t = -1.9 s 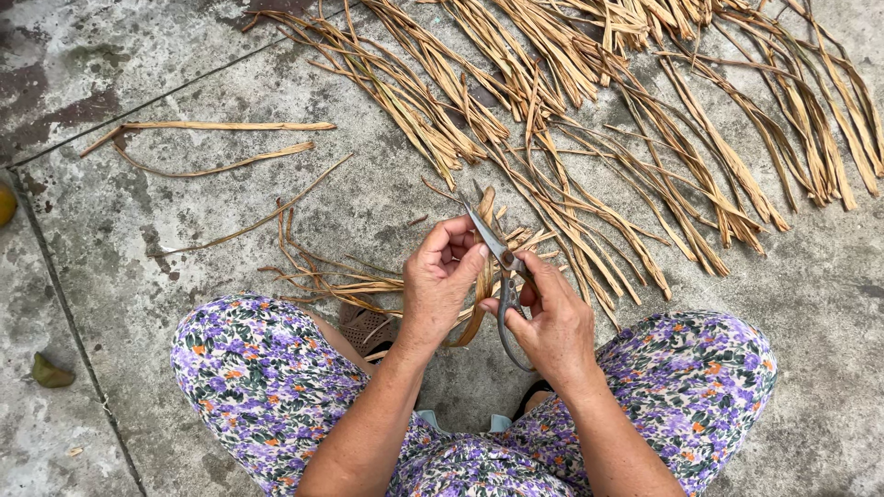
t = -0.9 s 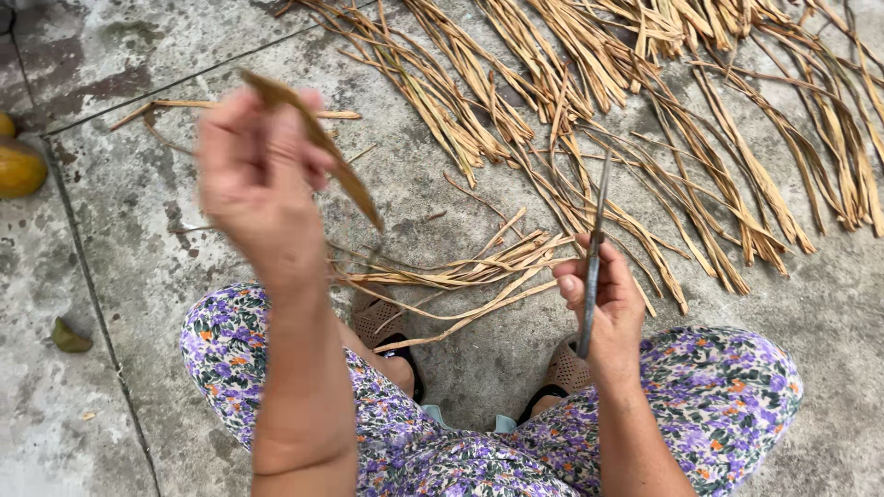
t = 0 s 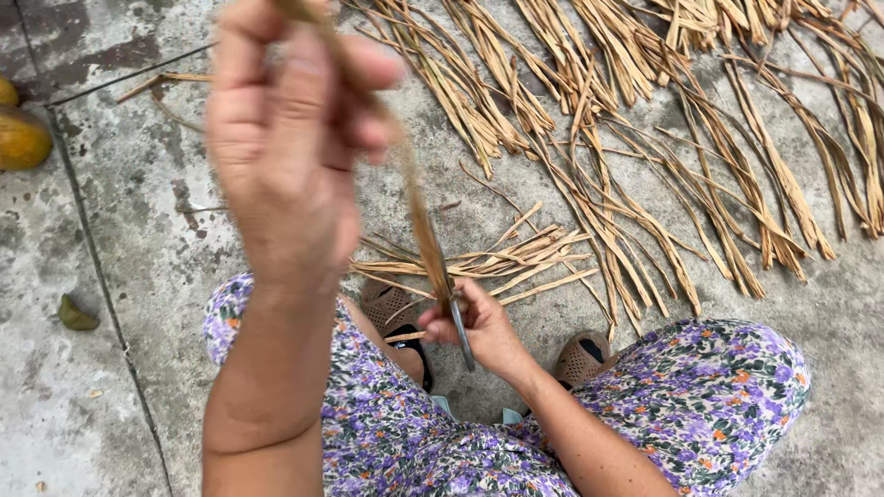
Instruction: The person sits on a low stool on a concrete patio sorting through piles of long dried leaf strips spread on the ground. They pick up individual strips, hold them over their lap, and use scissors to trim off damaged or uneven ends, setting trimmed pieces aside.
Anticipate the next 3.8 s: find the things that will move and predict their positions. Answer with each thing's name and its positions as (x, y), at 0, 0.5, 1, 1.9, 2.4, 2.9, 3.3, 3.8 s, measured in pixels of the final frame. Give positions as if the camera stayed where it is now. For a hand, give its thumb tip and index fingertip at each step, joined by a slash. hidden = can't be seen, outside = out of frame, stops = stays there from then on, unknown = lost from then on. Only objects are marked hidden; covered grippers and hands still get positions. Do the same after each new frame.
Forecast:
metal scissors: (456, 315) (465, 336) (514, 321) (580, 264) (568, 263) (561, 262) (603, 253) (640, 270)
single long dried leaf strip: (407, 173) (447, 271) (443, 252) (395, 265) (366, 259) (159, 167) (252, 138) (252, 138)
left hand: (293, 49)/(312, 42) (514, 224)/(515, 236) (506, 210)/(529, 191) (459, 262)/(492, 249) (396, 209)/(418, 194) (61, 59)/(80, 66) (388, 132)/(365, 69) (497, 249)/(504, 242)
right hand: (426, 320)/(428, 290) (484, 337)/(468, 308) (488, 340)/(506, 291) (574, 298)/(554, 257) (555, 288)/(545, 272) (544, 282)/(539, 266) (587, 269)/(581, 256) (626, 276)/(616, 264)

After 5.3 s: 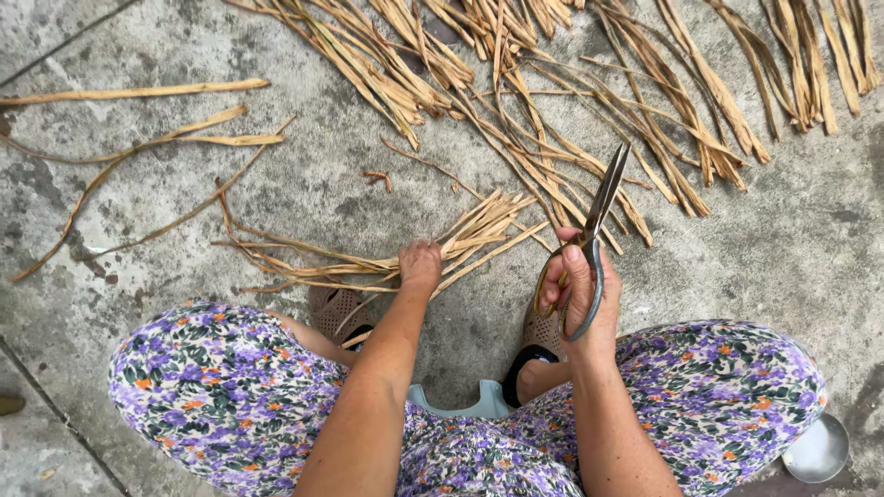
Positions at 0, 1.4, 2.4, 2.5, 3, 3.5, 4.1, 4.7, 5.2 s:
metal scissors: (587, 240) (506, 261) (501, 272) (508, 272) (492, 280) (494, 278) (514, 261) (572, 240) (564, 236)
bunch of dried leaf strips: (407, 261) (467, 267) (416, 265) (414, 269) (439, 279) (440, 284) (445, 277) (479, 288) (467, 295)
left hand: (433, 255)/(435, 240) (482, 287)/(471, 259) (436, 250)/(446, 226) (434, 252)/(446, 227) (449, 263)/(465, 258) (453, 267)/(470, 272) (456, 263)/(478, 257) (502, 300)/(494, 255) (491, 298)/(491, 291)
right hand: (573, 248)/(564, 233) (463, 300)/(476, 266) (462, 313)/(486, 242) (468, 314)/(495, 237) (458, 334)/(485, 252) (465, 330)/(480, 261) (472, 301)/(487, 251) (509, 270)/(537, 223) (506, 275)/(528, 225)

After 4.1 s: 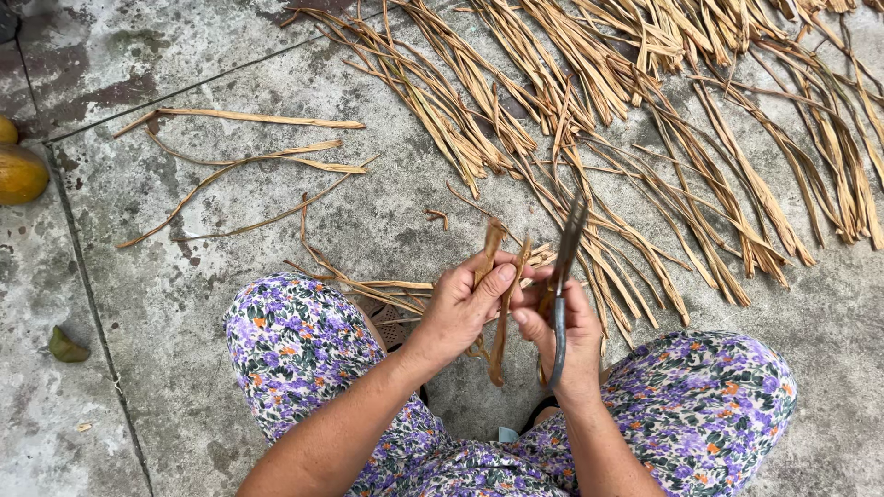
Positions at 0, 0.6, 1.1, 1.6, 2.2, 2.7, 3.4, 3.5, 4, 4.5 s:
metal scissors: (558, 283) (613, 266) (606, 264) (535, 281) (534, 288) (554, 281) (582, 271) (591, 266) (589, 267) (534, 291)
bunch of dried leaf strips: (497, 283) (526, 295) (514, 300) (484, 281) (486, 282) (502, 295) (527, 293) (527, 295) (521, 291) (498, 279)
left hand: (510, 269)/(528, 270) (544, 310)/(542, 272) (535, 307)/(534, 305) (504, 269)/(497, 269) (509, 274)/(501, 275) (520, 287)/(522, 282) (534, 318)/(531, 274) (538, 315)/(538, 274) (527, 302)/(528, 289) (507, 279)/(503, 268)
right hand: (515, 312)/(535, 272) (554, 283)/(583, 250) (550, 290)/(575, 252) (499, 321)/(541, 263) (504, 321)/(526, 280) (514, 306)/(532, 272) (534, 292)/(558, 259) (544, 288)/(566, 253) (541, 289)/(563, 256) (499, 330)/(530, 272)

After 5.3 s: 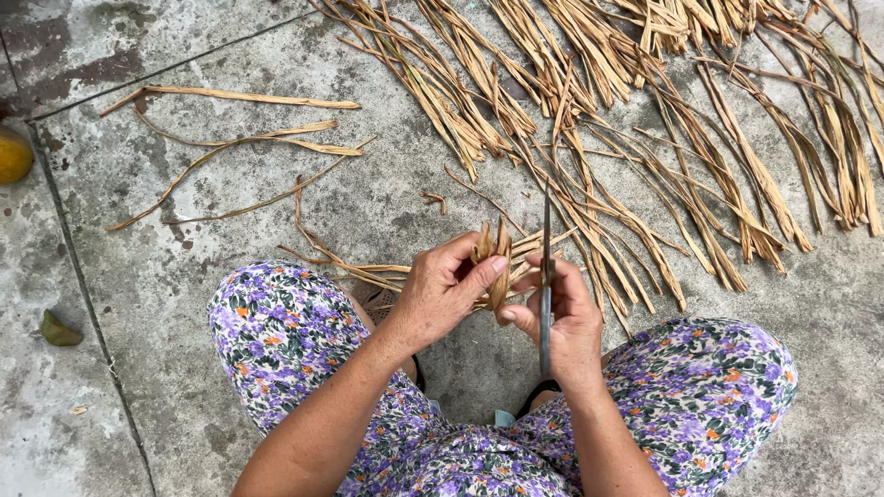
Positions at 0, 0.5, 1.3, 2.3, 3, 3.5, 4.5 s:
metal scissors: (547, 271) (640, 258) (490, 311) (546, 262) (535, 282) (498, 280) (586, 255)
bunch of dried leaf strips: (493, 265) (580, 273) (404, 196) (441, 233) (439, 226) (455, 254) (428, 228)
left hand: (501, 263)/(503, 249) (504, 266)/(513, 288) (380, 109)/(406, 105) (443, 244)/(464, 237) (445, 229)/(456, 223) (472, 257)/(475, 249) (421, 238)/(428, 245)
right hand: (503, 313)/(531, 263) (572, 273)/(603, 242) (467, 349)/(472, 315) (523, 313)/(533, 256) (508, 328)/(520, 274) (481, 326)/(498, 271) (569, 269)/(561, 253)

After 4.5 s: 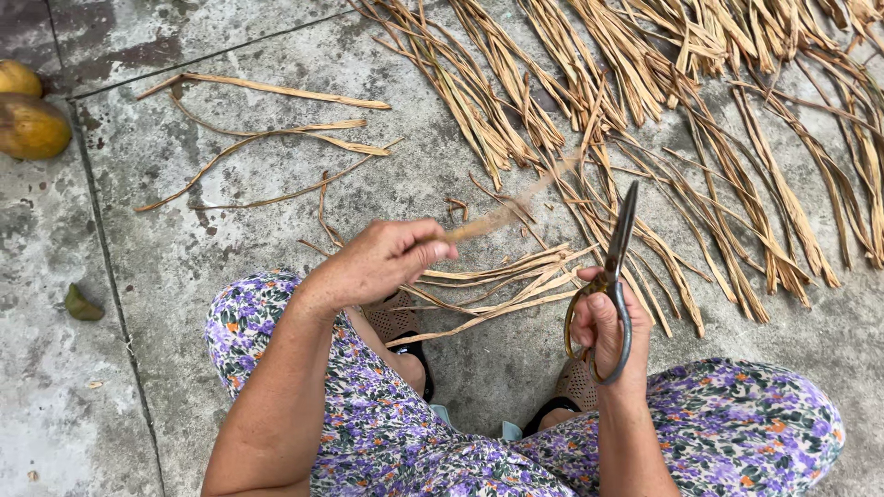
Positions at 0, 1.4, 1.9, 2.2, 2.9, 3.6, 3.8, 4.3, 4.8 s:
metal scissors: (609, 279) (638, 298) (642, 321) (646, 322) (695, 307) (667, 298) (662, 300) (666, 305) (653, 302)
bunch of dried leaf strips: (449, 237) (304, 152) stops
bunch of broad dried leaf strips: (477, 276) (477, 276) (465, 287) (481, 270) (654, 321) (620, 323) (602, 323) (587, 333) (580, 335)
left hand: (445, 250)/(450, 257) (445, 216)/(446, 199) (480, 298)/(479, 282) (486, 280)/(485, 270) (570, 348)/(581, 344) (564, 334)/(577, 321) (561, 324)/(565, 315) (560, 331)/(564, 328) (565, 335)/(563, 328)
right hand: (591, 292)/(583, 274) (628, 304)/(617, 290) (627, 324)/(618, 314) (632, 325)/(621, 314) (634, 314)/(658, 291) (602, 320)/(638, 280) (599, 325)/(632, 282) (593, 327)/(632, 283) (587, 324)/(624, 284)

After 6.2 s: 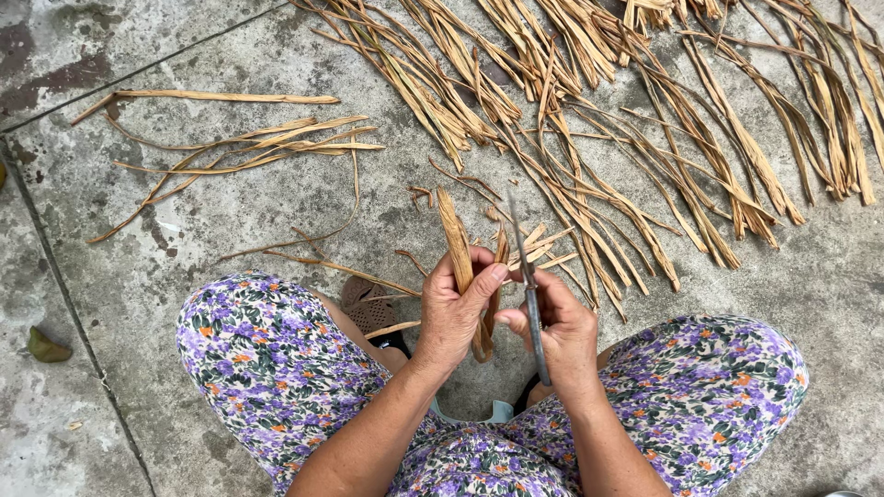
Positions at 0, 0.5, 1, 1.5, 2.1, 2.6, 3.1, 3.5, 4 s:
metal scissors: (529, 280) (563, 269) (587, 256) (606, 257) (529, 277) (518, 285) (531, 281) (541, 270) (567, 269)
bunch of broad dried leaf strips: (472, 276) (510, 273) (505, 291) (508, 294) (470, 279) (466, 280) (466, 278) (481, 271) (508, 276)
left hand: (499, 271)/(495, 263) (522, 289)/(510, 276) (519, 301)/(522, 279) (532, 311)/(529, 299) (490, 271)/(492, 263) (487, 269)/(487, 263) (488, 268)/(488, 259) (500, 269)/(510, 257) (523, 285)/(511, 264)
right hand: (496, 318)/(515, 273) (513, 299)/(547, 255) (543, 287)/(561, 254) (547, 285)/(578, 241) (494, 324)/(530, 256) (489, 334)/(519, 273) (498, 319)/(516, 274) (503, 301)/(522, 263) (512, 293)/(546, 252)

